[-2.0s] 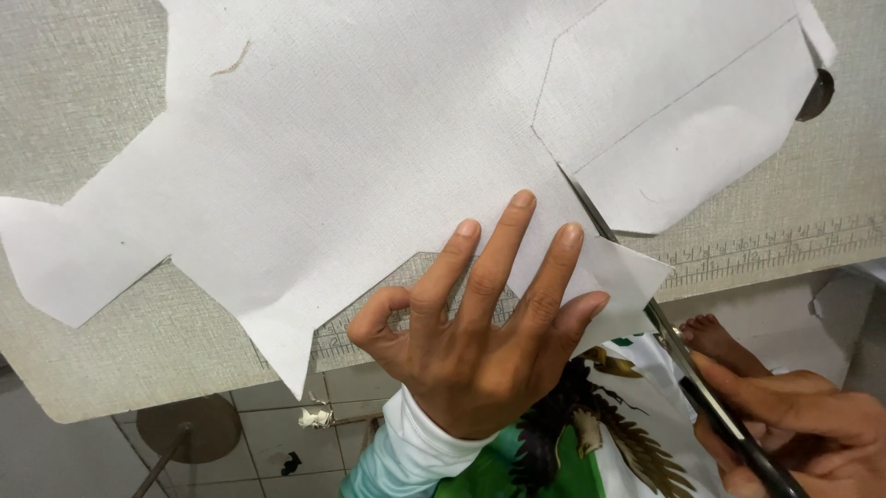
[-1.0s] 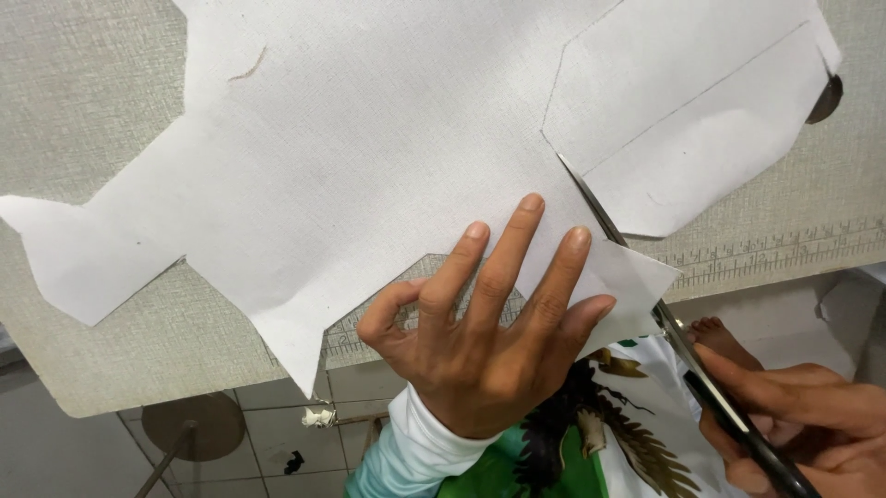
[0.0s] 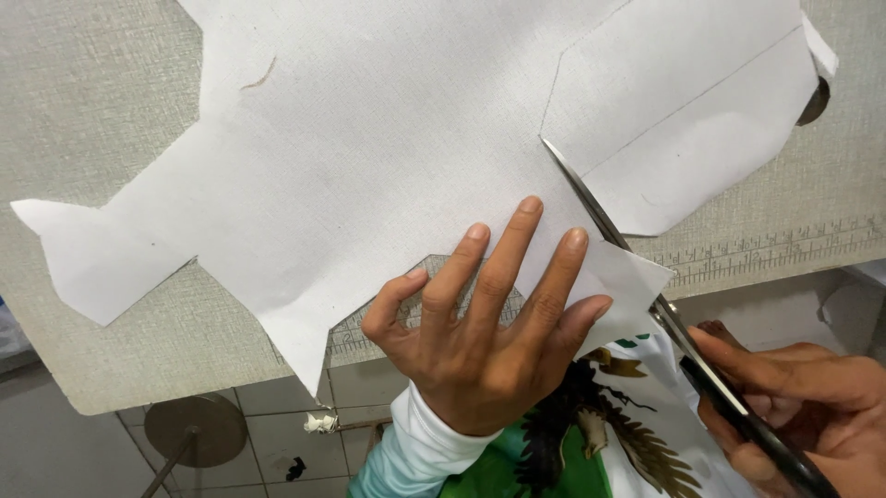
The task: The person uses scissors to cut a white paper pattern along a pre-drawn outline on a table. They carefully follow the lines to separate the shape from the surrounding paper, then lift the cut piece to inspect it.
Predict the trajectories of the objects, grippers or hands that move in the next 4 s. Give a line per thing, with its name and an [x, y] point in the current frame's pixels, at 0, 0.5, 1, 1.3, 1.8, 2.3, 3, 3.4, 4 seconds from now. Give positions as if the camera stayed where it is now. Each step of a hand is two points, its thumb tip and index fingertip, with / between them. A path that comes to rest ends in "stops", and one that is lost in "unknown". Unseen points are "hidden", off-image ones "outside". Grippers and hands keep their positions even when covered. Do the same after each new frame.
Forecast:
black-handled scissors: [670, 321] [665, 317] [675, 345] [683, 383] [702, 362] [696, 353] [697, 341] [654, 323] [679, 305]
large white paper sheet: [374, 144] [374, 144] [374, 144] [439, 60] [403, 116] [425, 74] [427, 66] [379, 97] [384, 60]
white paper pattern piece: [677, 108] [677, 108] [677, 108] [687, 106] [686, 28] [710, 71] [726, 79] [686, 69] [686, 69]
left hand: [607, 296]/[575, 234] [617, 294]/[579, 235] [502, 222]/[561, 147] [524, 274]/[538, 138] [657, 356]/[547, 171] [673, 310]/[613, 152] [678, 336]/[611, 294] [610, 334]/[601, 287] [625, 348]/[570, 345]
right hand: [716, 444]/[696, 323] [705, 438]/[695, 317] [723, 450]/[702, 351] [723, 468]/[689, 351] [693, 443]/[708, 330] [679, 414]/[698, 319] [683, 402]/[702, 307] [699, 445]/[676, 328] [764, 358]/[698, 322]

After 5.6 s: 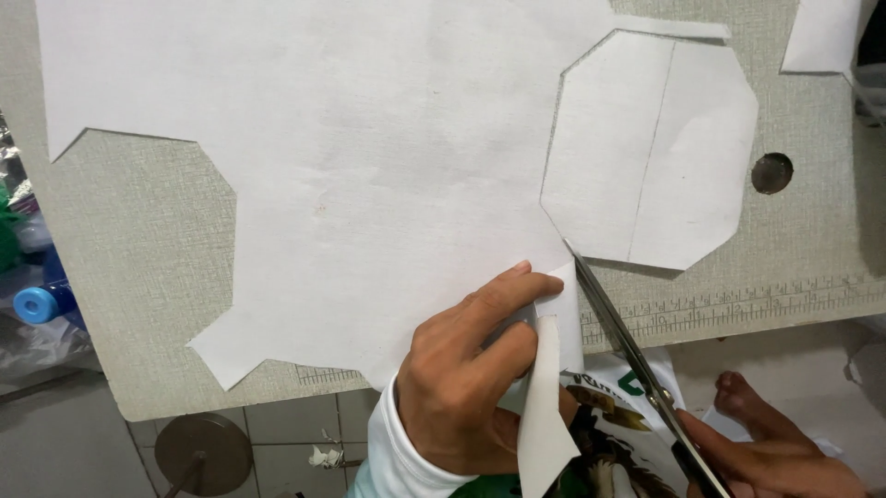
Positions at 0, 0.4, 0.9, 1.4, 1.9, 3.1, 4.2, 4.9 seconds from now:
large white paper sheet: [374, 166] [377, 168] [381, 174] [377, 172] [380, 171] [391, 167] [393, 164] [396, 162]
left hand: [565, 371]/[516, 368] [574, 370]/[517, 367] [570, 371]/[524, 358] [577, 375]/[522, 359] [578, 370]/[533, 354] [575, 365]/[534, 359] [577, 362]/[529, 361] [565, 361]/[526, 362]
right hand: [719, 484]/[695, 407] [721, 452]/[703, 409] outside/[692, 416] outside/[697, 415] [726, 470]/[716, 403] [724, 480]/[694, 406] [702, 426]/[718, 397] [752, 489]/[696, 406]

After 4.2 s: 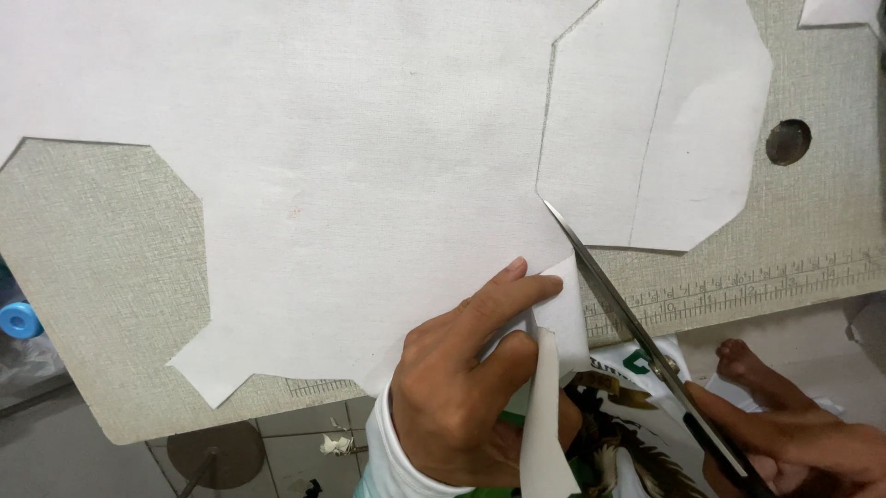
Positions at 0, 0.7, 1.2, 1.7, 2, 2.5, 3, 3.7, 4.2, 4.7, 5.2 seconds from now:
black-handled scissors: [662, 367] [661, 366] [655, 363] [682, 361] [783, 329] [846, 338] [811, 345] [749, 307] [767, 332] [788, 333] [725, 312]
large white paper sheet: [360, 166] [363, 164] [360, 164] [317, 160] [265, 91] outside stops
white paper pattern piece: [653, 122] [653, 122] [653, 122] [653, 122] [653, 122] [653, 122] outside outside outside outside outside
left hand: [579, 369]/[527, 372] [566, 370]/[523, 374] [557, 369]/[522, 376] [543, 381]/[525, 339] [556, 403]/[514, 254] [653, 109]/outside outside outside outside unknown
right hand: [709, 408]/[724, 376] [762, 469]/[703, 387] [745, 464]/[696, 383] [732, 482]/[719, 368] [802, 479]/[806, 353] [813, 480]/[861, 358] [764, 472]/[828, 371] [713, 431]/[770, 321] [701, 446]/[754, 319] [725, 420]/[722, 323] [738, 334]/[621, 352]

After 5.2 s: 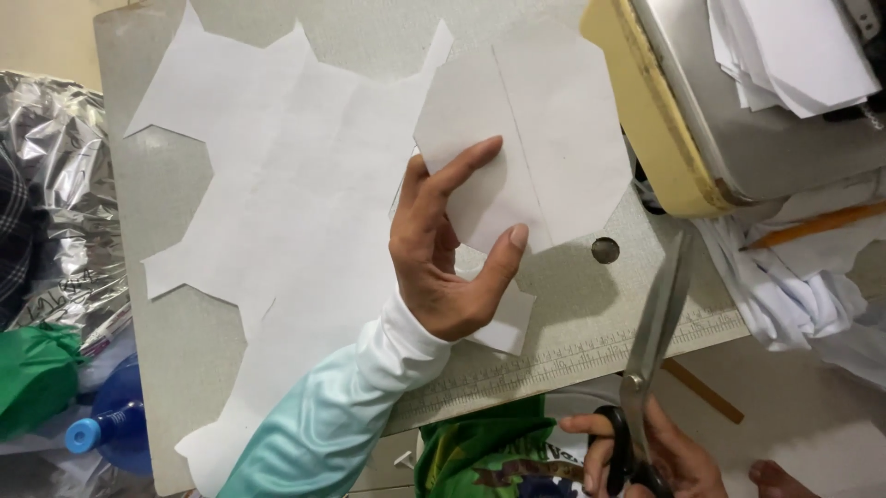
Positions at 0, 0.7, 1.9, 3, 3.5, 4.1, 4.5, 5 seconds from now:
black-handled scissors: [635, 383] [614, 374] [614, 377] [620, 374] [619, 375] stops
white paper pattern piece: [521, 141] [494, 142] [594, 213] stops
left hand: [519, 227]/[485, 151] [507, 199]/[460, 156] [586, 277]/[558, 264] stops
right hand: [648, 400]/[565, 427] [615, 464]/[627, 378] [616, 474]/[633, 373] [646, 485]/[635, 370] [644, 485]/[634, 372] [633, 490]/[634, 374] [633, 493]/[633, 380] [622, 491]/[633, 383]

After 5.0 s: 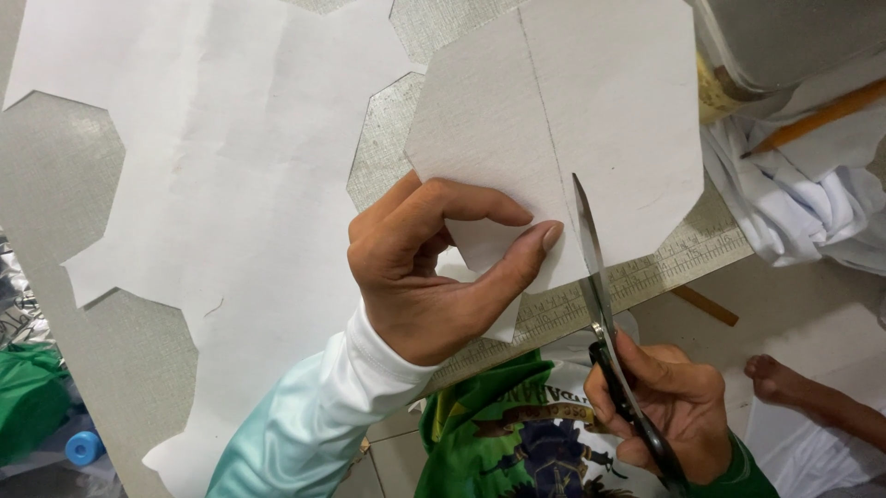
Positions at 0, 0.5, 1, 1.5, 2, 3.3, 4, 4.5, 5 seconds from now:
white paper pattern piece: [554, 138] [553, 139] [553, 138] [555, 141] [551, 139] [566, 152] [561, 155] [573, 160] [568, 164]
left hand: [558, 225]/[517, 218] [558, 228]/[516, 220] [557, 228]/[515, 220] [557, 230]/[519, 222] [556, 230]/[516, 218] [568, 241]/[533, 231] [570, 242]/[533, 232] [577, 251]/[542, 239] [577, 254]/[541, 244]
right hand: [619, 449]/[624, 330] [615, 447]/[625, 330] [603, 437]/[622, 331] [603, 438]/[621, 334] [604, 437]/[622, 333] [601, 417]/[621, 324] [599, 435]/[615, 326] [589, 417]/[615, 322] [590, 424]/[619, 321]

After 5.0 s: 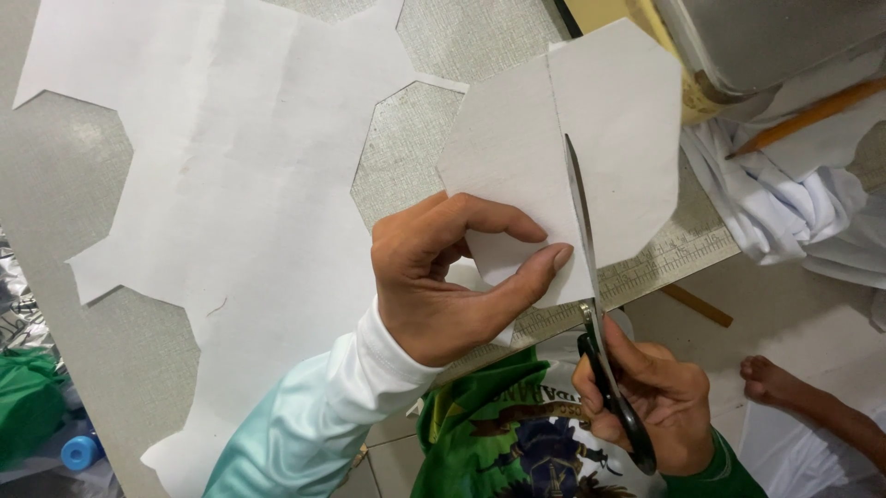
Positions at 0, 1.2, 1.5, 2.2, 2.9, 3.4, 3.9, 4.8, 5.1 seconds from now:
black-handled scissors: [591, 313] [591, 308] [590, 323] [606, 321] [612, 318] [613, 319] [612, 322] [636, 314] [712, 270]
white paper pattern piece: [556, 163] [540, 187] [513, 225] [534, 271] [534, 274] [531, 277] [526, 283] [490, 230] [464, 251]
left hand: [567, 250]/[532, 240] [510, 205]/[427, 90] [494, 189]/[458, 131] [539, 232]/[510, 172] [541, 235]/[511, 174] [541, 236]/[514, 175] [548, 244]/[523, 180] [491, 183]/[453, 111] [450, 149]/[458, 111]
right hand: [584, 420]/[611, 318] [591, 413]/[611, 316] [589, 418]/[609, 318] [601, 439]/[614, 324] [612, 354]/[605, 390] [613, 363]/[611, 386] [609, 397]/[610, 355] [631, 420]/[659, 325] [738, 370]/[728, 277]

